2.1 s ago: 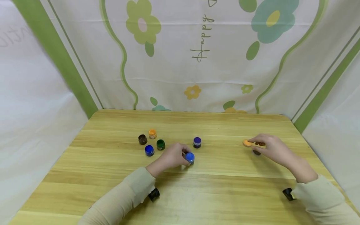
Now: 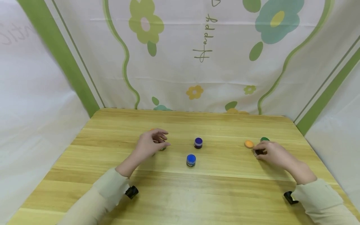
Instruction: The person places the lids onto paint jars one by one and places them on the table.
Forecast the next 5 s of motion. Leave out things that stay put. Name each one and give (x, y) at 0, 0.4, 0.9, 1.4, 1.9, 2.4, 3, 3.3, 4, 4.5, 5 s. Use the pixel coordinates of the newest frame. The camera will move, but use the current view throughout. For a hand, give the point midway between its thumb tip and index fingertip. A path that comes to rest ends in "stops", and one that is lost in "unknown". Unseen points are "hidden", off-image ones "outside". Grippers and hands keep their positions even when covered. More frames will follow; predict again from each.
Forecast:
brown paint jar: (144, 139) (144, 139) (144, 139) (144, 139) (143, 138) (141, 134) (154, 135) (163, 136) (180, 138) (186, 141) (187, 142)
brown lid: (259, 152) (258, 151) (253, 150) (247, 152) (244, 150) (238, 147) (226, 142) (216, 140) (201, 137) (192, 139) (191, 141)
left hand: (168, 140) (149, 133) (140, 134) (143, 139) (144, 139) (142, 135) (155, 136) (165, 137) (181, 140) (188, 142) (190, 144)
right hand: (256, 155) (254, 154) (251, 154) (245, 155) (240, 153) (235, 150) (223, 145) (213, 143) (198, 141) (189, 141) (188, 144)

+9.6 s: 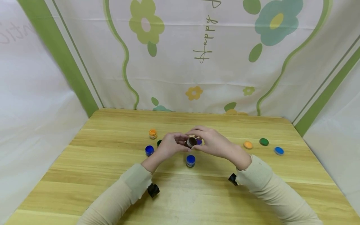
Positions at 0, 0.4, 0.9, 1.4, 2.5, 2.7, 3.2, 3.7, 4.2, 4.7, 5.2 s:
brown paint jar: (189, 143) (189, 143) (188, 143) (189, 143) (188, 141) (188, 141) (187, 145) (183, 147) (183, 150) stops
brown lid: (192, 141) (192, 142) (192, 141) (193, 141) (191, 139) (191, 139) (188, 142) (184, 145) (184, 147) stops
left hand: (191, 145) (191, 146) (191, 145) (191, 145) (191, 143) (193, 142) (190, 147) (186, 149) (186, 152) (186, 155) (185, 150)
right hand: (189, 143) (189, 145) (188, 144) (188, 144) (188, 141) (189, 141) (199, 139) (217, 139) (234, 142) (245, 144) (245, 145)

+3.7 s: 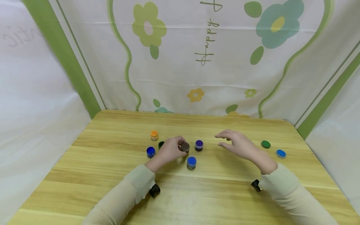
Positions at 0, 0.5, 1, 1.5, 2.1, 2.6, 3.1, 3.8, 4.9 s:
orange paint jar: (154, 136) (154, 136) (154, 136) (154, 136) (154, 136) (154, 136) (154, 136) (154, 135) (159, 129)
orange lid: (249, 147) (249, 147) (249, 147) (248, 145) (248, 146) (245, 145) (244, 147) (243, 145) (227, 136)
left hand: (187, 150) (187, 154) (187, 156) (187, 152) (180, 140) (159, 129) (152, 131) (154, 136) (160, 130)
right hand: (218, 141) (236, 144) (247, 146) (247, 147) (247, 148) (244, 147) (242, 148) (242, 147) (226, 139)

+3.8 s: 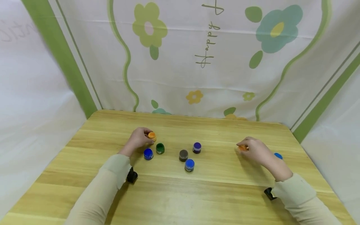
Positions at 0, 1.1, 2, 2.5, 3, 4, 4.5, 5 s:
orange paint jar: (152, 136) (157, 131) (178, 138) (187, 143) (189, 145) (191, 146) stops
orange lid: (243, 148) (227, 139) (202, 141) (193, 142) (193, 143) (195, 144) stops
left hand: (152, 138) (158, 132) (180, 140) (188, 145) (191, 146) (194, 148) stops
right hand: (240, 150) (225, 141) (199, 144) (190, 144) (190, 145) (191, 147) stops

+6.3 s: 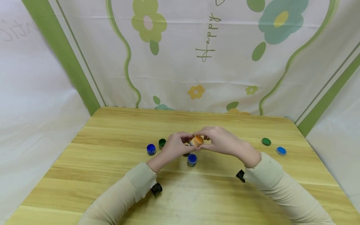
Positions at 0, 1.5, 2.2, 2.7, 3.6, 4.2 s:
orange paint jar: (195, 142) (195, 143) (194, 142) (194, 143) (192, 136) (188, 135)
orange lid: (198, 141) (199, 141) (198, 140) (198, 141) (193, 132) (189, 131)
left hand: (198, 144) (199, 145) (199, 144) (199, 144) (195, 137) (191, 136)
right hand: (196, 143) (196, 144) (195, 142) (196, 142) (199, 135) (217, 134)

